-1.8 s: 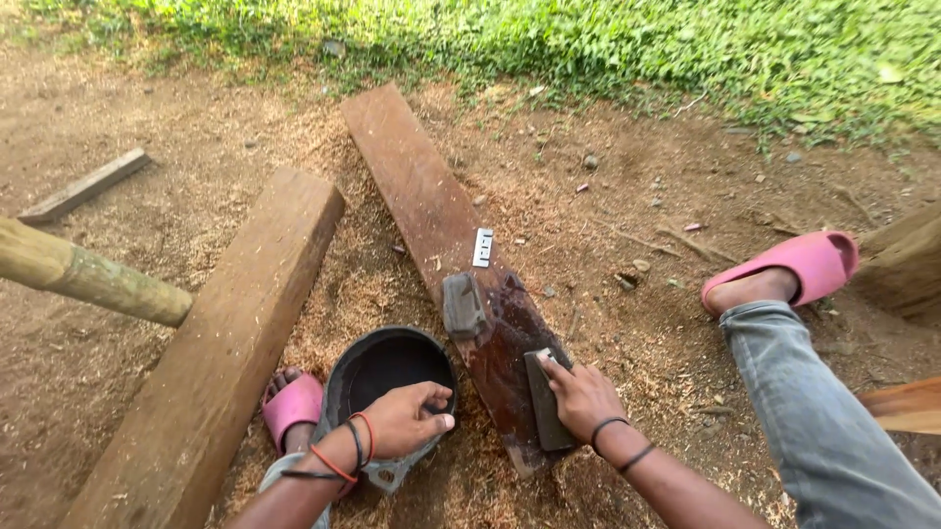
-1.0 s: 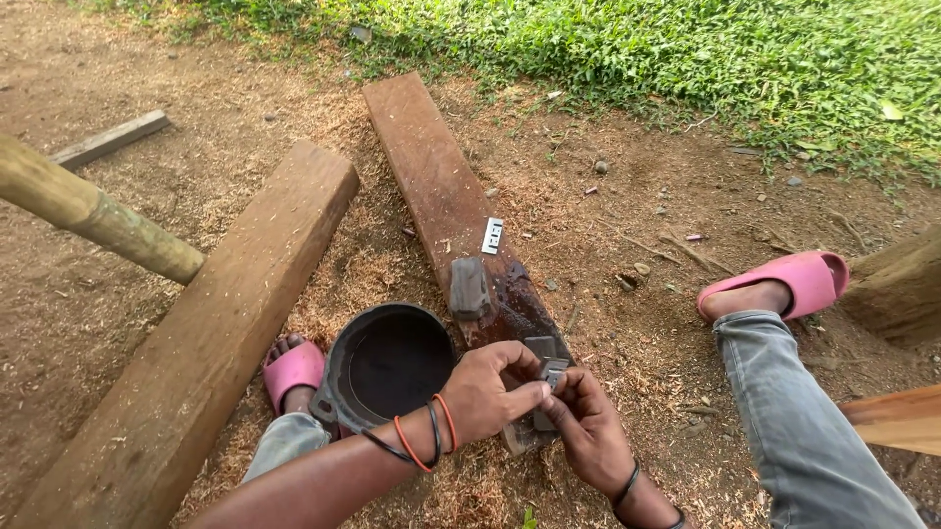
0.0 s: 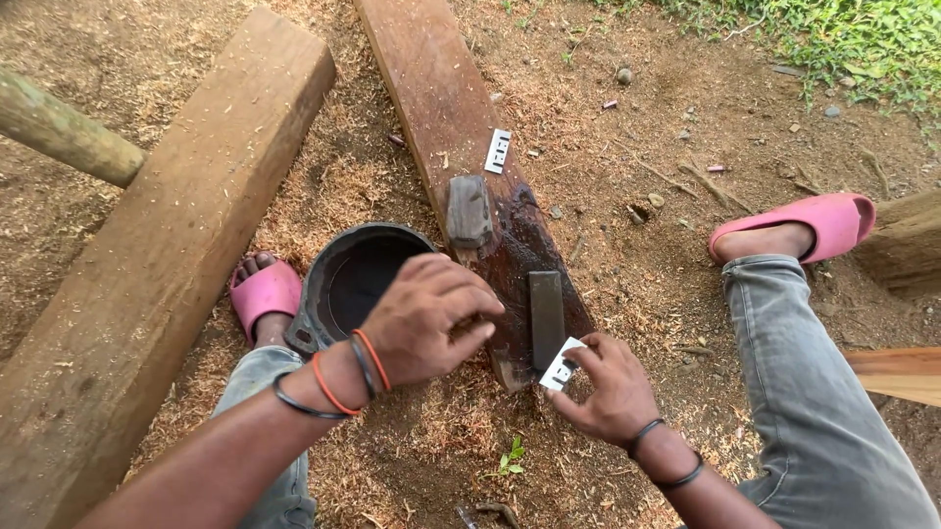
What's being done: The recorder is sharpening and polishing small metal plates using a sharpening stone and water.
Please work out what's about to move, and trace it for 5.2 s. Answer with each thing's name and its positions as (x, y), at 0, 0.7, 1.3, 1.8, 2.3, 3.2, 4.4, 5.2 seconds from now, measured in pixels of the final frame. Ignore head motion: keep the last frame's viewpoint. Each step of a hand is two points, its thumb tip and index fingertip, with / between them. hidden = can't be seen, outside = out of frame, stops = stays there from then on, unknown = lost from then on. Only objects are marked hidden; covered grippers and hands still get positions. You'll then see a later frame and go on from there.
slotted metal plate: (562, 364) (553, 326) (542, 358) (554, 319) (558, 267) (622, 362) (617, 389) (596, 412)
left hand: (492, 338)/(499, 319) (456, 315)/(458, 294) (450, 312)/(449, 290) (453, 317)/(454, 293) (473, 308)/(468, 274) (562, 372)/(576, 316) (581, 380)/(589, 328) (579, 377)/(589, 332)
right hand: (555, 395)/(569, 358) (536, 350)/(557, 330) (533, 381)/(554, 357) (539, 339)/(563, 324) (540, 300)/(576, 261) (569, 407)/(670, 345) (565, 423)/(663, 371) (548, 454)/(644, 399)

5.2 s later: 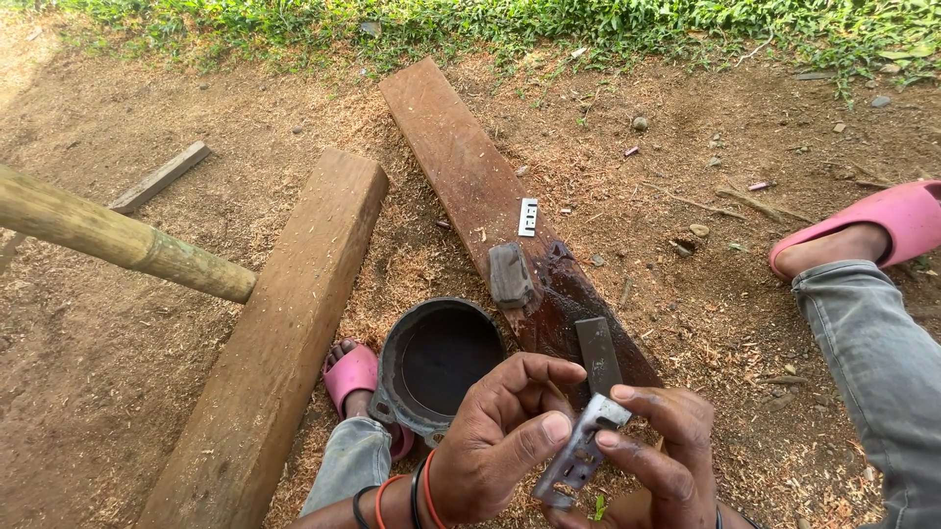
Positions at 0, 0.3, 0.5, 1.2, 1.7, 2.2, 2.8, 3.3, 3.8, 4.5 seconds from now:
slotted metal plate: (582, 451) (571, 462) (569, 464) (570, 462) (593, 431) (612, 417) (603, 446) (603, 455) (602, 458) (607, 466)
left hand: (559, 419)/(575, 377) (560, 419)/(574, 379) (561, 419)/(575, 381) (558, 413)/(574, 383) (565, 426)/(583, 389) (567, 426)/(584, 388) (577, 437)/(608, 431) (581, 452)/(596, 448) (580, 457)/(602, 443) (585, 467)/(600, 450)
right hand: (547, 496)/(615, 433) (569, 503)/(597, 446) (579, 507)/(592, 447) (559, 498)/(595, 444) (561, 489)/(621, 413) (570, 464)/(643, 395) (566, 501)/(648, 400) (611, 528)/(642, 384) (605, 516)/(636, 384) (624, 504)/(642, 396)

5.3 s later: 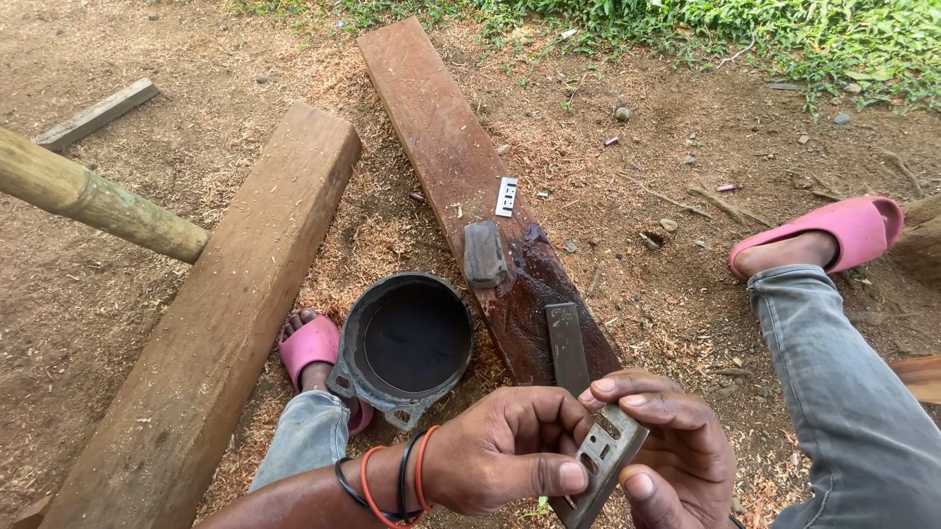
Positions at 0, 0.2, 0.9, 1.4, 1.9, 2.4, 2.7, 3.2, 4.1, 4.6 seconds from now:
left hand: (576, 474)/(594, 453) (577, 475)/(592, 455) (578, 474)/(589, 451) (578, 488)/(590, 454) (579, 494)/(592, 459) (577, 490)/(590, 457) (574, 484)/(587, 450) (572, 479)/(584, 449) (570, 478)/(579, 445) (566, 473)/(580, 441)
right hand: (633, 472)/(632, 411) (642, 468)/(633, 413) (661, 435)/(631, 411) (669, 425)/(618, 399) (652, 430)/(616, 405) (651, 442)/(615, 409) (635, 460)/(615, 399) (631, 485)/(611, 385) (622, 503)/(615, 379) (620, 521)/(612, 374)

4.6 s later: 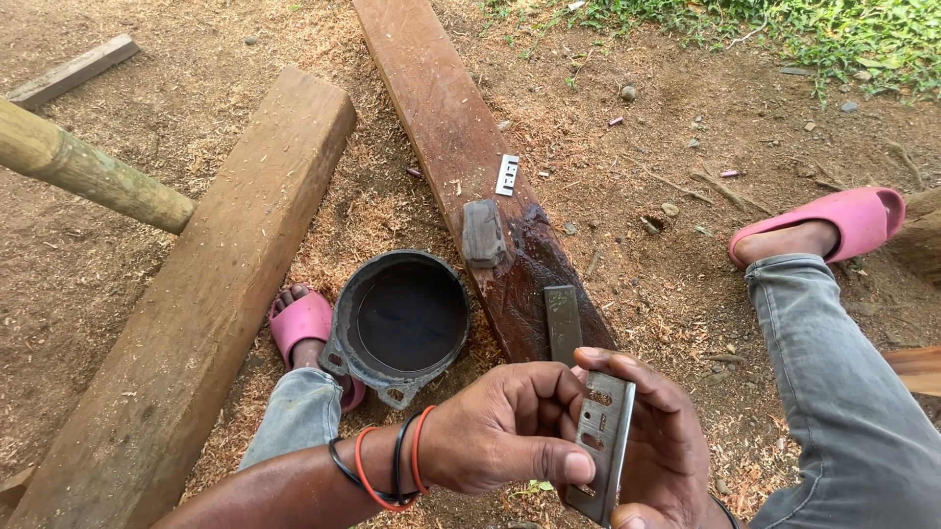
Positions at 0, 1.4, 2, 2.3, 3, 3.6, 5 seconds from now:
slotted metal plate: (600, 445) (575, 362) (576, 353) (684, 348) (664, 391) (634, 380) (612, 368)
chunky grey sharpening stone: (482, 234) (482, 234) (482, 234) (482, 234) (487, 223) (517, 290) (509, 274)
left hand: (576, 463)/(589, 430) (559, 377)/(575, 392) (555, 364)/(569, 379) (487, 311)/(468, 292) (507, 244)/(449, 210) (533, 315)/(480, 258) (509, 325)/(514, 241)
right hand: (632, 512)/(624, 362) (594, 421)/(556, 318) (601, 403)/(560, 315) (711, 369)/(660, 323) (690, 395)/(650, 377) (633, 395)/(627, 363) (598, 391)/(629, 345)

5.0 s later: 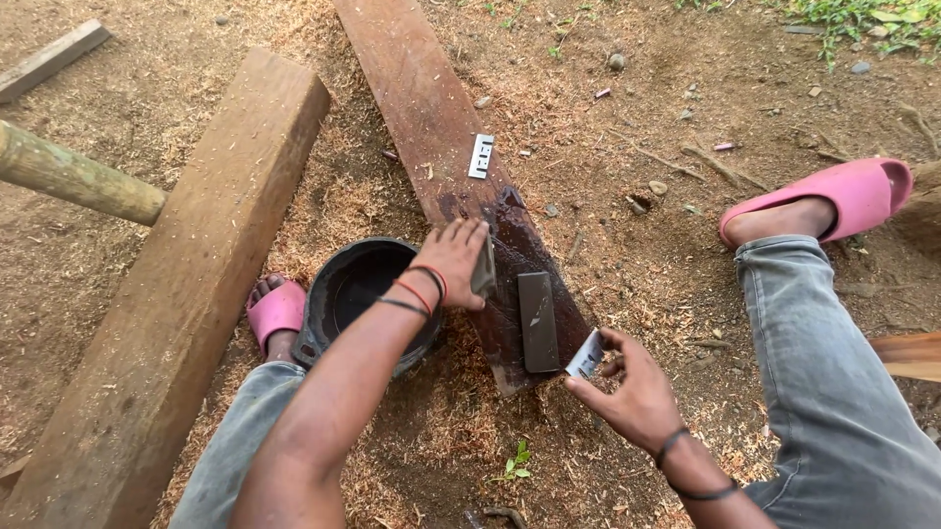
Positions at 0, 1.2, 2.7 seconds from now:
slotted metal plate: (585, 356) hidden (530, 360)
left hand: (482, 313)/(486, 226) (544, 347)/(549, 339) (393, 351)/(382, 316)
right hand: (569, 380)/(604, 331) (528, 362)/(559, 323) (521, 354)/(548, 333)

